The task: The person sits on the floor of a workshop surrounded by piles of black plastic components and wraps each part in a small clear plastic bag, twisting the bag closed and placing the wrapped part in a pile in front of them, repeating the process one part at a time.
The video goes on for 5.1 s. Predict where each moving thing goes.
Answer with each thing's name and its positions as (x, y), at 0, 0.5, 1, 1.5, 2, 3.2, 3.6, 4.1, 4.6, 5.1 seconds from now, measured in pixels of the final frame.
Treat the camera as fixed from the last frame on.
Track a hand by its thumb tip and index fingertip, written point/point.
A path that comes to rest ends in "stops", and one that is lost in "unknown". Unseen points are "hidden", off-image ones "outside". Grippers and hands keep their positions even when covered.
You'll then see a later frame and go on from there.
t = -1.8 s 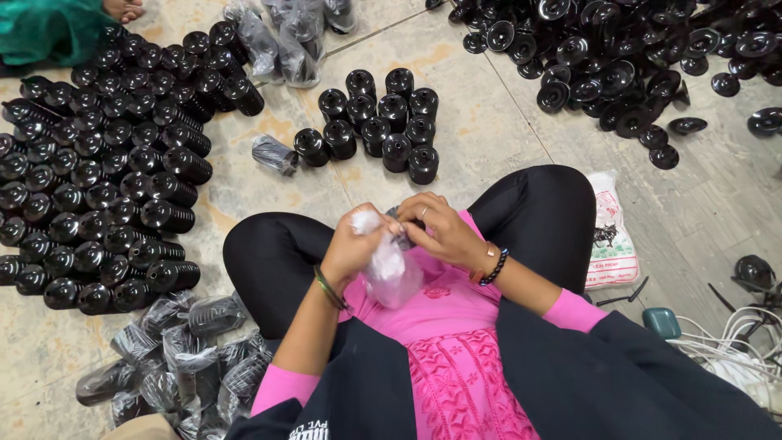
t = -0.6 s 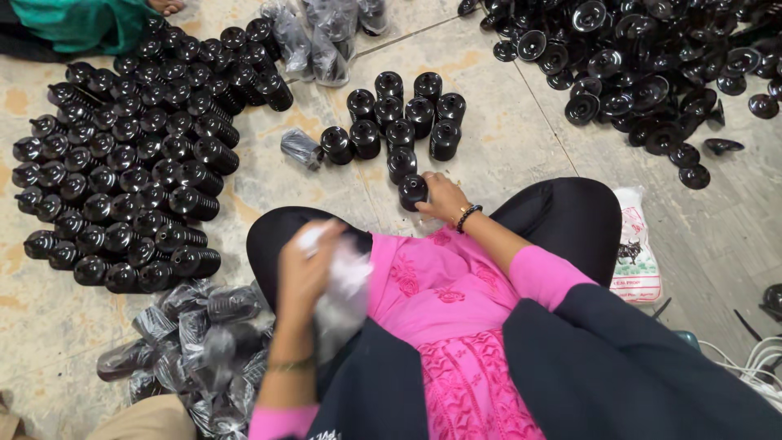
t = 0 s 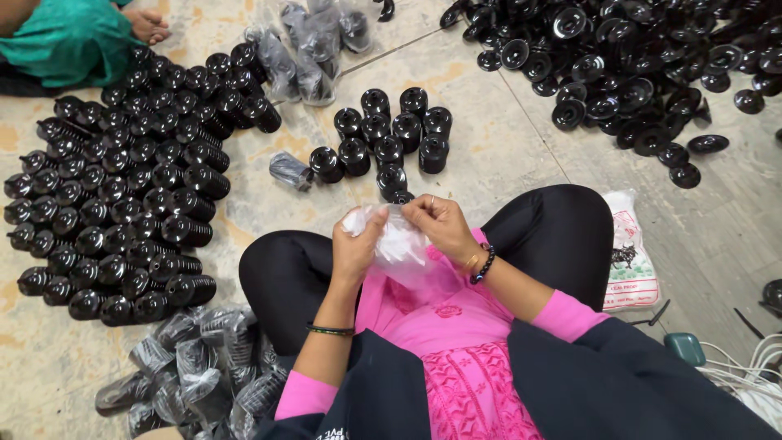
bunch of clear plastic bags: (398, 248) (412, 255) (396, 298) (404, 239) (419, 261) (381, 280) (350, 298) (402, 301) (393, 288) (402, 287)
stack of black plastic discs: (402, 200) (402, 200) (402, 200) (401, 205) (394, 230) (404, 234) (403, 251) (408, 255) stops
left hand: (383, 210)/(382, 218) (400, 216)/(398, 237) (372, 267)/(371, 270) (388, 205)/(382, 203) (382, 201)/(387, 201) (398, 238)/(388, 242) (358, 253)/(348, 258) (403, 235)/(401, 242) (405, 247)/(396, 249) (406, 246)/(399, 250)
right hand: (409, 209)/(405, 212) (423, 204)/(421, 212) (445, 262)/(444, 264) (413, 195)/(414, 202) (414, 207)/(409, 209) (414, 256)/(412, 214) (430, 239)/(435, 234) (416, 256)/(412, 249) (409, 261)/(407, 248) (416, 260)/(417, 255)

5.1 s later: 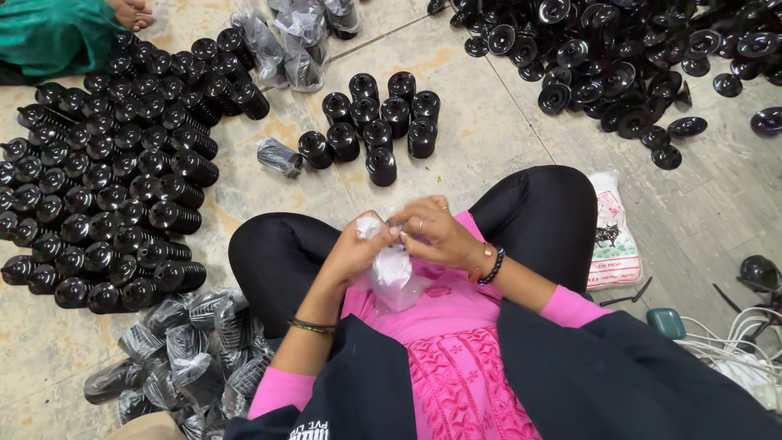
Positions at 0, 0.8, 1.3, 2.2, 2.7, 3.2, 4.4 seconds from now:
bunch of clear plastic bags: (392, 269) (400, 270) (382, 261) (387, 257) (346, 234) (399, 262) (382, 208)
stack of black plastic discs: (397, 235) (387, 211) (398, 215) (400, 221) (405, 240) (394, 213) hidden
left hand: (396, 228)/(390, 233) (391, 220)/(387, 223) (375, 216)/(378, 217) (394, 224)/(387, 226) (400, 231)/(392, 226) (389, 218)/(387, 221) (370, 163)/(369, 167)
right hand: (406, 240)/(407, 236) (407, 226)/(405, 216) (402, 250)/(400, 240) (404, 229)/(406, 221) (408, 229)/(410, 225) (402, 224)/(402, 217) (389, 207)/(391, 176)

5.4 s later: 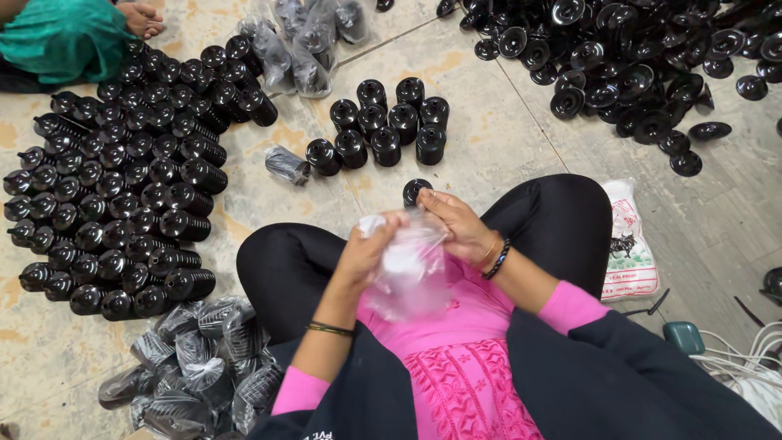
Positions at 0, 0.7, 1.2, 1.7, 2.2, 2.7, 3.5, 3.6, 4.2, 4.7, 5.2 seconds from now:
bunch of clear plastic bags: (406, 266) (413, 230) (413, 225) (405, 267) (356, 276) (404, 281) (400, 277) (397, 277) (392, 275) (415, 275) (383, 272)
stack of black plastic discs: (417, 193) (414, 186) (401, 172) (407, 226) (426, 227) (412, 249) (398, 270) (400, 272) (403, 297) (405, 255) (400, 241)
left hand: (394, 226)/(399, 226) (401, 192)/(400, 195) (385, 174)/(390, 175) (390, 196)/(393, 204) (386, 238)/(381, 236) (408, 216)/(410, 224) (409, 237)/(394, 246) (410, 244)/(395, 247) (409, 236)/(399, 235) (399, 222)/(391, 225) (379, 215)/(376, 224)
right hand: (424, 194)/(424, 208) (423, 177)/(427, 190) (423, 171)/(417, 175) (433, 200)/(430, 208) (443, 210)/(454, 217) (426, 239)/(420, 235) (415, 241)/(413, 232) (416, 243)/(408, 233) (416, 237)/(417, 237) (418, 230)/(418, 213) (423, 220)/(429, 220)

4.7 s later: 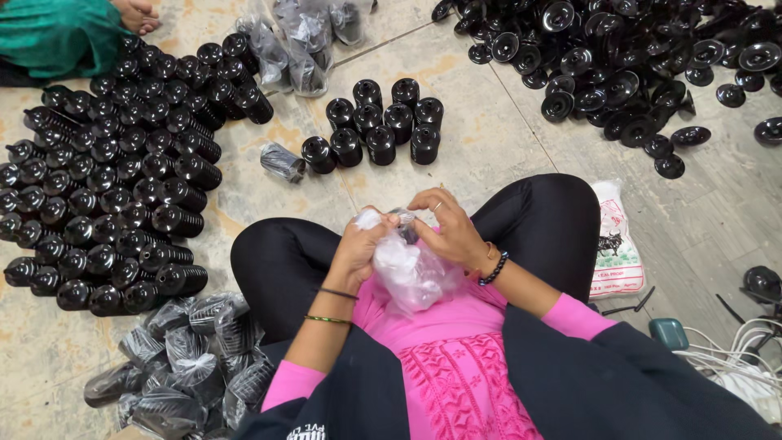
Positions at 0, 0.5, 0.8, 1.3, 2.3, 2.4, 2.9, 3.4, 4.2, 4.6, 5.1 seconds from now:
bunch of clear plastic bags: (409, 271) (377, 269) (387, 278) (338, 229) (404, 273) (406, 276) (195, 385) (332, 275) (396, 239) (407, 247) (400, 258)
stack of black plastic discs: (407, 227) (398, 216) (407, 241) (404, 243) (400, 231) (401, 233) (262, 326) hidden hidden hidden hidden
stack of black plastic discs: (424, 144) (424, 144) (424, 144) (424, 144) (424, 144) (424, 144) (424, 144) (404, 191) stops
left hand: (394, 219)/(386, 222) (374, 213)/(371, 221) (405, 227)/(399, 229) (400, 230)/(392, 229) (389, 224)/(379, 229) (392, 222)/(383, 228) (209, 362)/(203, 363) (313, 213)/(324, 217) (381, 201)/(385, 199) (395, 209)/(396, 225) (391, 217)/(395, 233)
right hand: (412, 226)/(413, 209) (418, 217)/(423, 217) (412, 224)/(414, 219) (405, 229)/(407, 226) (409, 231)/(408, 219) (403, 235)/(406, 226) (388, 165)/(394, 153) (396, 201)/(407, 170) (404, 192)/(403, 201) (420, 192)/(416, 199) (412, 204)/(407, 204)

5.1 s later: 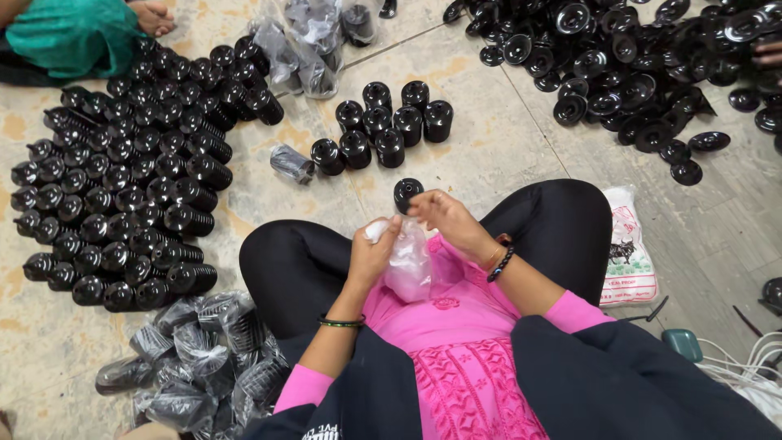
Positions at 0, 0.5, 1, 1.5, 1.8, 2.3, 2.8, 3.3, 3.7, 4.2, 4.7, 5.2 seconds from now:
bunch of clear plastic bags: (407, 262) (411, 261) (399, 267) (406, 237) (410, 225) (374, 280) (395, 282) (401, 286) (387, 263) (400, 292) (357, 227) (422, 277)
stack of black plastic discs: (408, 196) (408, 196) (408, 196) (408, 202) (398, 188) (393, 211) (404, 236) (411, 246) (407, 257) (407, 252) (418, 239) (419, 227)
left hand: (399, 220)/(402, 237) (390, 220)/(402, 230) (389, 218)/(392, 217) (393, 199)/(383, 197) (379, 178)/(391, 179) (382, 245)/(376, 245) (386, 220)/(393, 230) (413, 245)/(401, 248) (406, 236)/(399, 235) (401, 238)/(394, 240) (406, 246)/(410, 232) (404, 227)/(398, 229)
right hand: (420, 208)/(415, 208) (424, 211)/(418, 214) (423, 212)/(428, 217) (417, 204)/(418, 192) (411, 186)/(405, 181) (438, 206)/(447, 209) (415, 272)/(418, 266) (418, 233)/(416, 230) (411, 237)/(412, 233) (416, 249)/(410, 243) (422, 232)/(423, 231) (418, 230)/(412, 217)

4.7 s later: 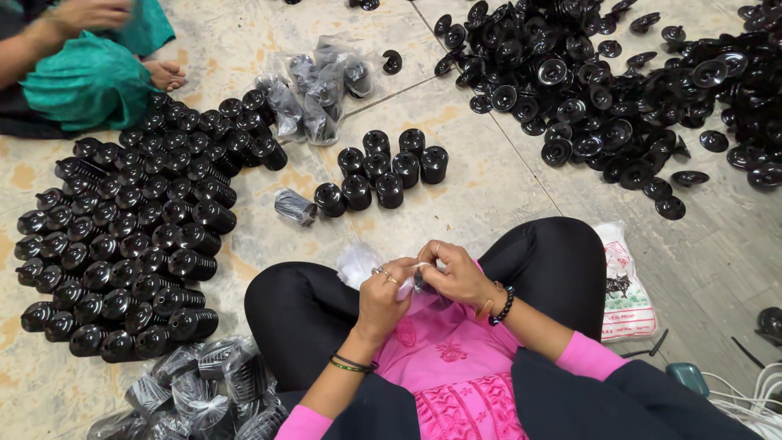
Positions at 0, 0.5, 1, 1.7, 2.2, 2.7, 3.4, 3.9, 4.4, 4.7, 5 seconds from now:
bunch of clear plastic bags: (360, 266) (425, 315) (396, 310) (416, 309) (371, 292) (412, 314) (414, 315) (385, 310) (222, 432) (285, 279) (284, 281)
stack of black plastic discs: (422, 279) (423, 266) (408, 268) (411, 258) (410, 258) (420, 285) (414, 267) (397, 256) hidden hidden hidden
bagged stack of black plastic discs: (295, 207) (295, 207) (295, 207) (295, 207) (295, 207) (295, 207) (295, 207) (295, 207) (295, 207) (295, 207) (279, 211)
left hand: (409, 284)/(413, 270) (406, 264)/(399, 267) (389, 268)/(382, 274) (419, 272)/(408, 274) (410, 268)/(403, 270) (414, 274)/(406, 274) (402, 265)/(397, 268) (382, 266)/(377, 269) (233, 390)/(216, 373) (331, 238)/(322, 236) (316, 237)/(304, 225)
right hand: (424, 269)/(425, 268) (419, 268)/(414, 255) (428, 257)/(430, 256) (424, 267)/(422, 260) (419, 275)/(423, 269) (422, 276)/(423, 276) (418, 277)/(412, 266) (412, 265)/(421, 266) (391, 233)/(393, 227) (393, 165)/(396, 156) (372, 146)/(377, 136)

